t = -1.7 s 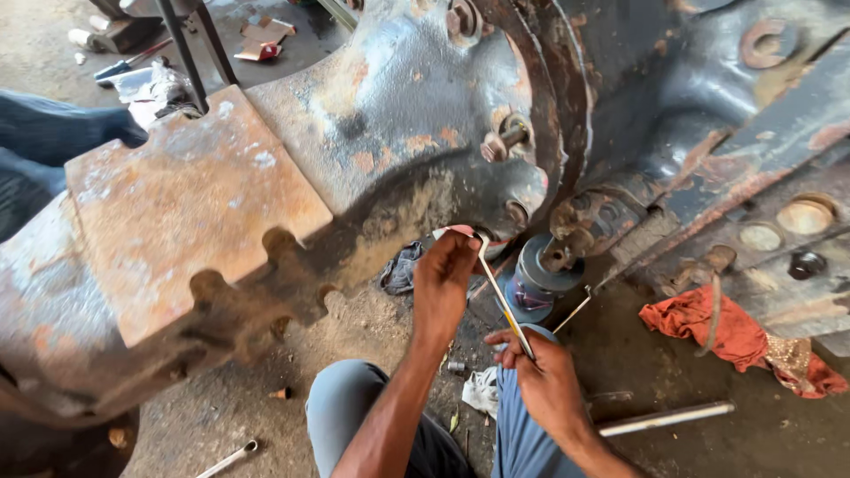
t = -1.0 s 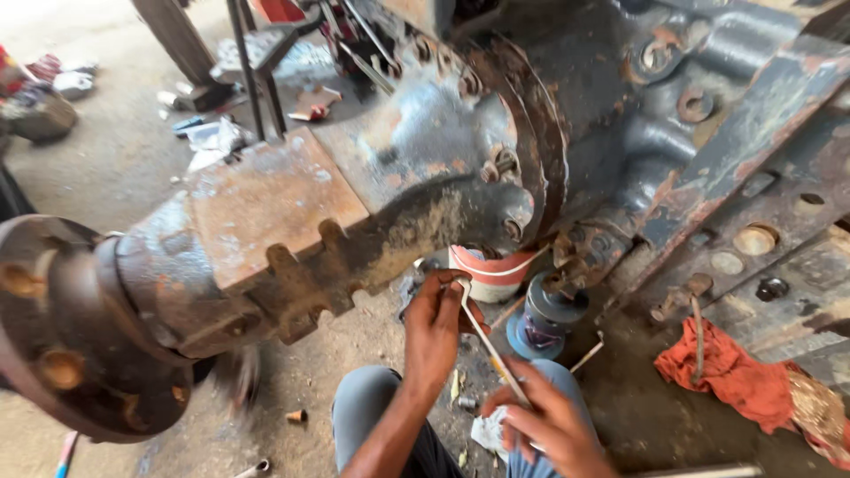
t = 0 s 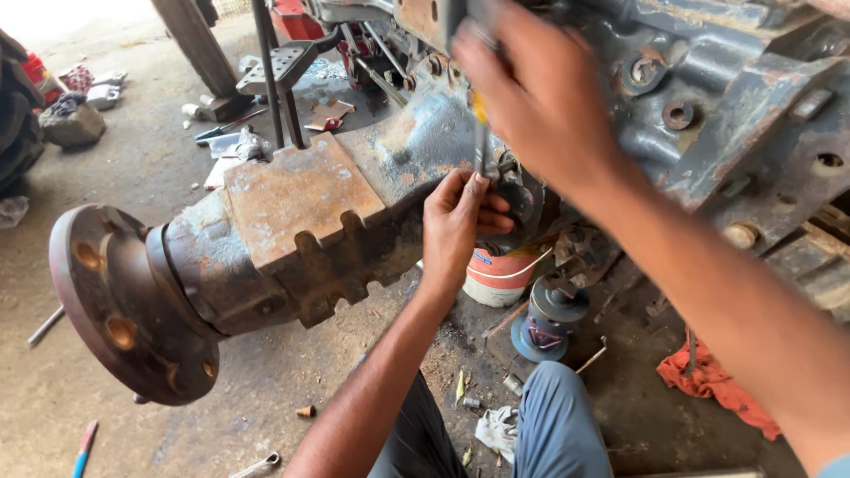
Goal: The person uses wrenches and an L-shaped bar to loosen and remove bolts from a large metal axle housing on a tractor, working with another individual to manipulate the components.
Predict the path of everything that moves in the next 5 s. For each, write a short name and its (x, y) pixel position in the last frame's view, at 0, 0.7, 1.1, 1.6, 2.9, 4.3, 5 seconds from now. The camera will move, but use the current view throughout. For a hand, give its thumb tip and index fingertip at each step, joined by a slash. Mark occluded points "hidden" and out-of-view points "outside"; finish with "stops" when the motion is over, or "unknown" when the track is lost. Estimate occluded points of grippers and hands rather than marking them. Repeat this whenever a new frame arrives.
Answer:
long steel ring spanner with yellow band: (479, 104) (470, 279) (564, 245) (608, 148) (600, 115) (540, 308) (504, 305)
left hand: (477, 174)/(489, 186) (491, 157)/(471, 190) (497, 170)/(470, 167) (501, 168)/(479, 180) (507, 170)/(487, 206) (506, 189)/(496, 164) (501, 174)/(474, 186)
right hand: (484, 63)/(492, 80) (471, 290)/(471, 280) (554, 258)/(543, 257) (599, 157)/(593, 148) (595, 123)/(592, 94) (531, 310)/(523, 277) (493, 304)/(504, 306)

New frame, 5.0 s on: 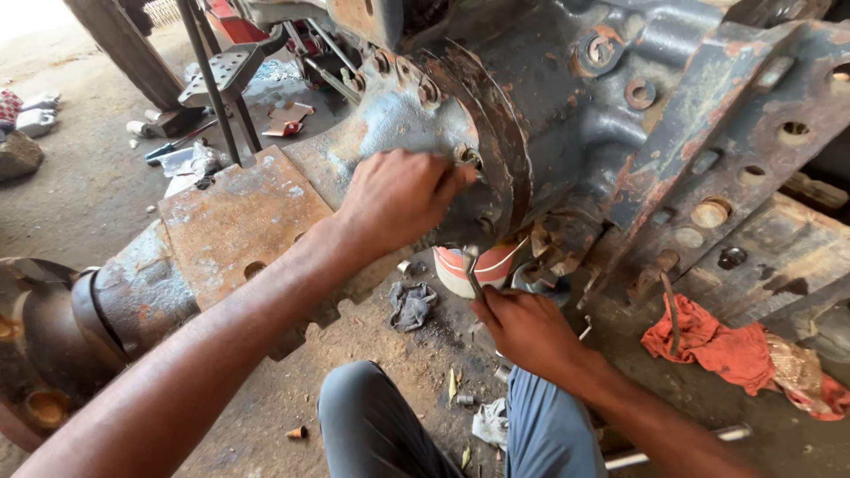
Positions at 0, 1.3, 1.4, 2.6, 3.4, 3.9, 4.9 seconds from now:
long steel ring spanner with yellow band: (486, 304) (504, 311) (526, 301) (486, 299) (518, 322) (634, 97) (640, 38)
rusty hex flange bolt: (467, 161) (474, 169) (474, 162) (485, 167) (467, 152) (466, 152) (463, 161)
left hand: (466, 171)/(439, 187) (466, 187)/(449, 167) (476, 175)/(451, 188) (474, 182)/(448, 187) (456, 170)/(445, 154) (458, 169)/(442, 163) (470, 176)/(454, 200)
right hand: (475, 305)/(487, 304) (494, 314)/(503, 309) (511, 299)/(523, 299) (472, 311)/(464, 317) (504, 338)/(491, 323) (622, 104)/(616, 80) (622, 54)/(604, 36)

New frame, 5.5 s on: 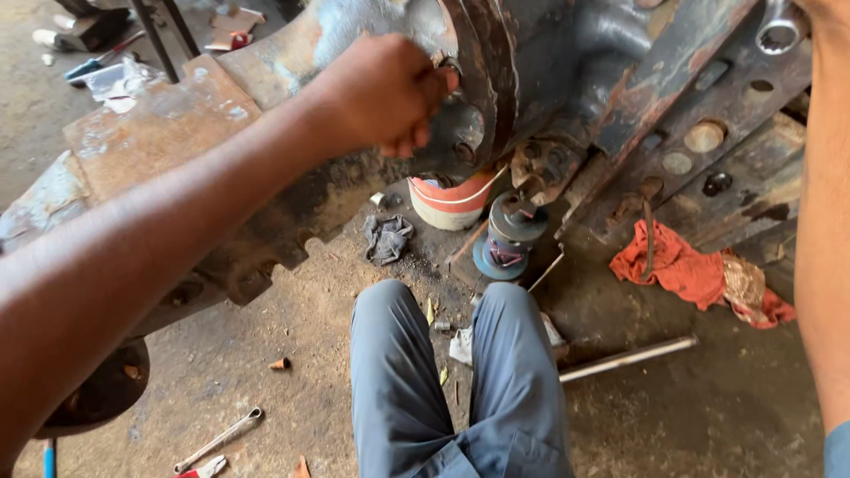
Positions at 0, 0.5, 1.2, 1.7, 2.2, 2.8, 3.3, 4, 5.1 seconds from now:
long steel ring spanner with yellow band: outside (768, 38) (501, 120) (338, 127) (345, 143) outside outside (448, 176) (493, 172)
rusty hex flange bolt: (445, 70) (460, 85) (437, 58) (416, 71) (413, 66) (409, 60) (409, 60) (440, 71) (439, 79)
left hand: (456, 76)/(431, 113) (465, 107)/(446, 120) (428, 69)/(413, 64) (342, 29)/(351, 53) (339, 18)/(361, 57) (386, 71)/(397, 54) (397, 76)/(404, 84) (410, 77)/(408, 62) (424, 89)/(406, 71)

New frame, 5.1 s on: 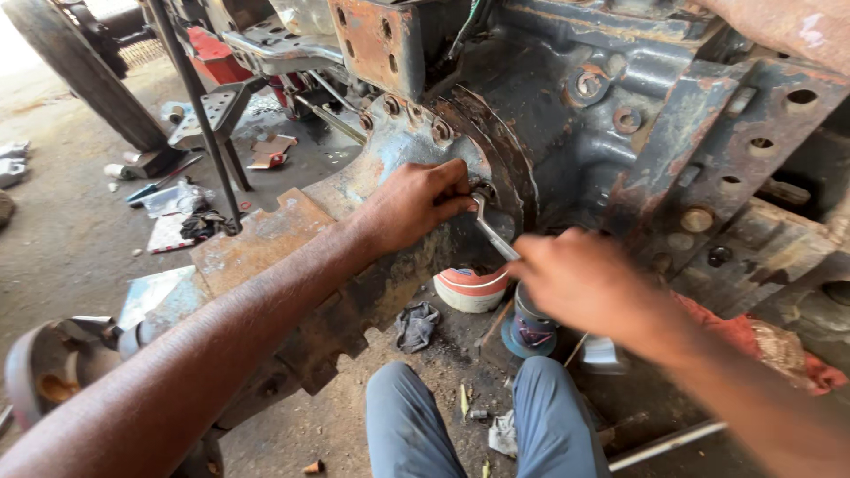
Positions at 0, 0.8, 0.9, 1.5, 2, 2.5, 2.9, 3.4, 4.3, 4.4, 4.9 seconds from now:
long steel ring spanner with yellow band: (526, 270) (503, 272) (536, 270) (549, 252) (536, 268) (510, 270) (476, 267) (482, 262) (549, 249) stops
right hand: (512, 267)/(522, 266) (503, 280)/(504, 269) (528, 271)/(532, 260) (534, 256)/(532, 244) (526, 273)/(529, 261) (506, 275)/(517, 268) (473, 267)/(477, 258) (475, 269)/(478, 267) (543, 248)/(544, 236) (533, 242)/(535, 225) (542, 249)/(544, 244)

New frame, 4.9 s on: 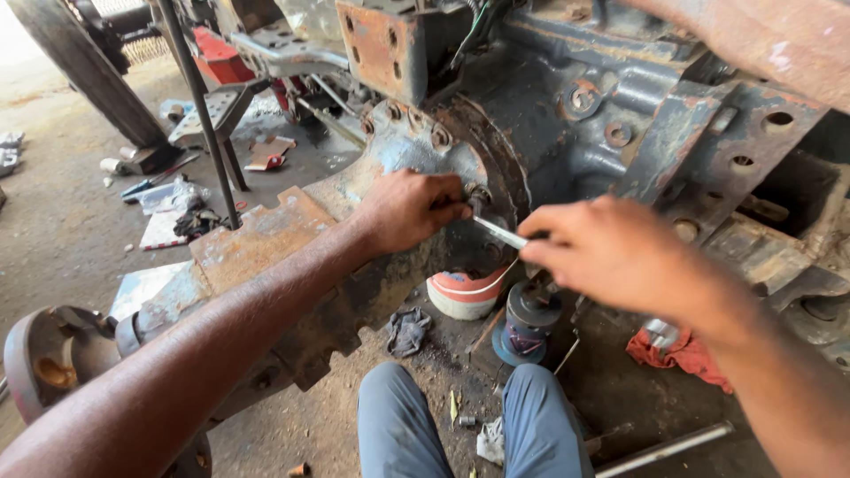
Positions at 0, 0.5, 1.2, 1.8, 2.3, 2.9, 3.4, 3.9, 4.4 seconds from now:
long steel ring spanner with yellow band: (542, 255) (530, 267) (538, 254) (524, 282) (559, 252) (539, 243) (497, 237) (547, 227) (496, 262)
rusty hex flange bolt: (475, 199) (474, 200) (474, 197) (476, 199) (478, 196) (471, 194) (483, 199) (492, 202) (501, 206)
left hand: (470, 213)/(453, 206) (468, 211)/(454, 203) (466, 205)/(452, 197) (471, 205)/(448, 197) (467, 200)/(453, 196) (466, 207)/(453, 199) (483, 206)/(484, 187) (485, 209)/(478, 190) (496, 214)/(482, 200)
right hand: (533, 255)/(534, 251) (525, 270)/(526, 262) (535, 258)/(539, 253) (522, 286)/(510, 273) (535, 253)/(543, 249) (517, 240)/(515, 221) (463, 259)/(471, 254) (555, 240)/(537, 217) (494, 281)/(501, 270)

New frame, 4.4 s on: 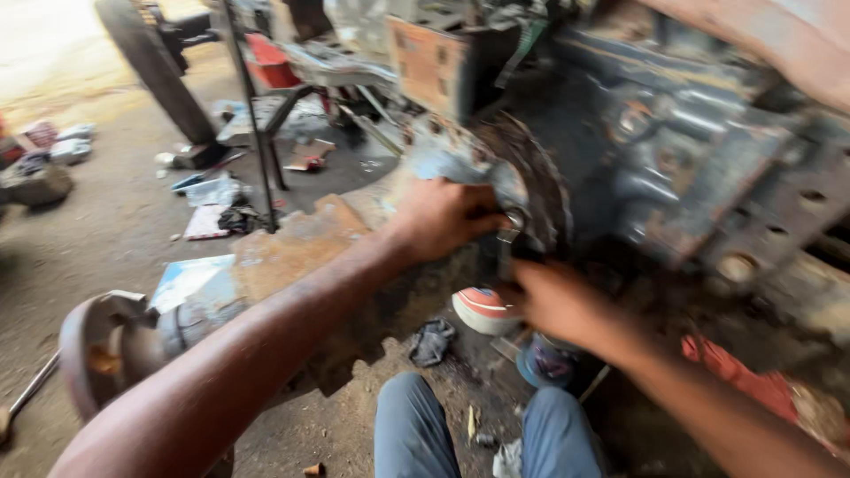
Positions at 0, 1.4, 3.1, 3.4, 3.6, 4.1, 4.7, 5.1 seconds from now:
long steel ring spanner with yellow band: (506, 276) (523, 258) hidden (553, 229) (545, 258) (555, 283) (519, 284) (561, 261)
rusty hex flange bolt: (511, 219) (528, 205) hidden (538, 204) (545, 207) (501, 208) stops
left hand: (504, 228)/(491, 213) (522, 220)/(513, 210) (518, 220)/(505, 206) (517, 227)/(510, 213) (522, 222)/(512, 207) (495, 215)/(478, 200) (488, 217)/(466, 210) (488, 220)/(470, 212)
right hand: (503, 296)/(511, 284) (476, 259)/(481, 251) unknown

